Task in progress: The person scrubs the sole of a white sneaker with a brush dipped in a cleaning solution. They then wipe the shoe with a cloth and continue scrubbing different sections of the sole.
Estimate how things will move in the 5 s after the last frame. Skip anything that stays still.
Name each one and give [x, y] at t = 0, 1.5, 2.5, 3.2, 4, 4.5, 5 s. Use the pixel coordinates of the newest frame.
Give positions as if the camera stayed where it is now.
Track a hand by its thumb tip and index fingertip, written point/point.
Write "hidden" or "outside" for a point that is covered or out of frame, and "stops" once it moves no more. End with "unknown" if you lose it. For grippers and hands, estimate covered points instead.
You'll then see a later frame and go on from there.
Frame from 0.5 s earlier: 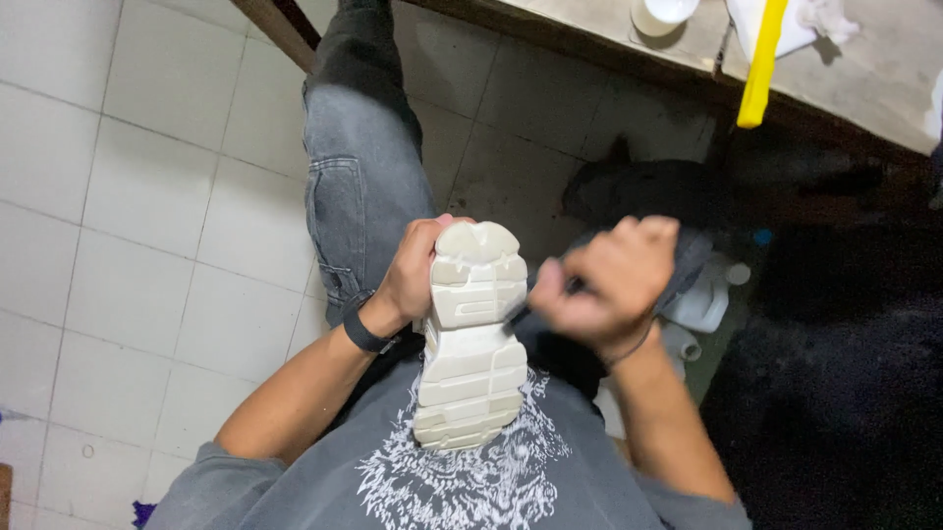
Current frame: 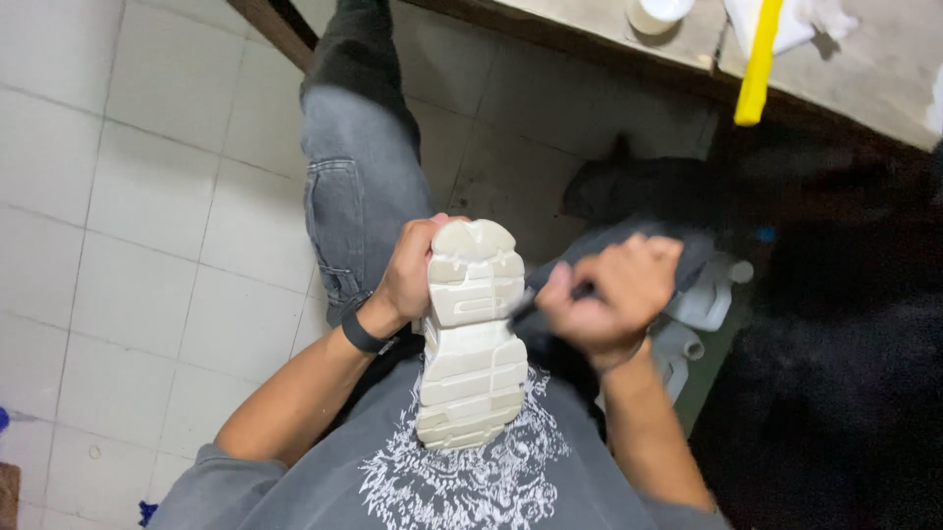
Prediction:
black scrubbing brush: [564, 294] [579, 252] [563, 256] [533, 301] [554, 284] [553, 277] [555, 250]
left hand: [443, 227]/[466, 261] [464, 226]/[468, 271] [475, 232]/[477, 275] [471, 227]/[466, 277] [448, 226]/[460, 274] [464, 240]/[474, 250] [460, 234]/[469, 252]
right hand: [554, 268]/[576, 294] [544, 236]/[578, 258] [531, 241]/[566, 256] [509, 270]/[551, 284] [531, 255]/[562, 279] [535, 247]/[563, 276] [534, 219]/[563, 253]

